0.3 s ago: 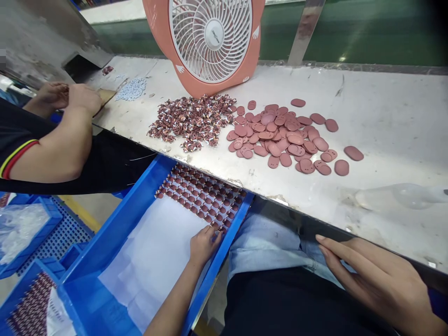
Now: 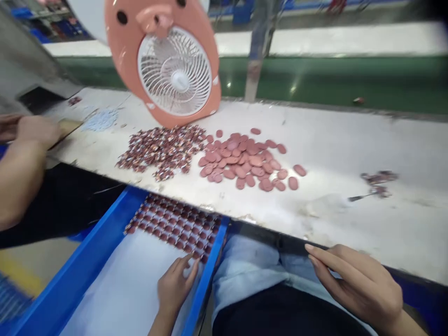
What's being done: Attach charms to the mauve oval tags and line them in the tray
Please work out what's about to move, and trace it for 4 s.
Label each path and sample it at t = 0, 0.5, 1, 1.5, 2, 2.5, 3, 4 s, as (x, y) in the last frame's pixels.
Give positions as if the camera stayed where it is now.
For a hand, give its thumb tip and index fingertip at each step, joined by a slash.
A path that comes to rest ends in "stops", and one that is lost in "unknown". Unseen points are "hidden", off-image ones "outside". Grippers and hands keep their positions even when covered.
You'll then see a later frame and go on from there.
white glue bottle: (327, 205) (327, 205) (327, 205) (327, 205) (327, 205) (327, 205) (327, 203) (363, 239)
small dark red charm: (358, 101) (392, 94) (398, 105) (390, 195) hidden hidden hidden hidden
pile of mauve oval tags: (242, 161) (242, 161) (242, 161) (238, 158) (239, 156) (239, 164) (240, 159) (258, 163)
left hand: (195, 260)/(196, 254) (239, 199)/(246, 188) (241, 199)/(245, 190) (288, 166)/(281, 144) (286, 186)/(286, 172) (284, 149)/(271, 132) (302, 190)/(303, 178) (308, 240)/(292, 239)
right hand: (320, 254)/(313, 248) (380, 98)/(389, 89) (404, 101)/(387, 114) (385, 201)/(374, 188) (385, 226)/(391, 203) (350, 227)/(355, 200) (321, 214)/(324, 191) (336, 250)/(337, 239)

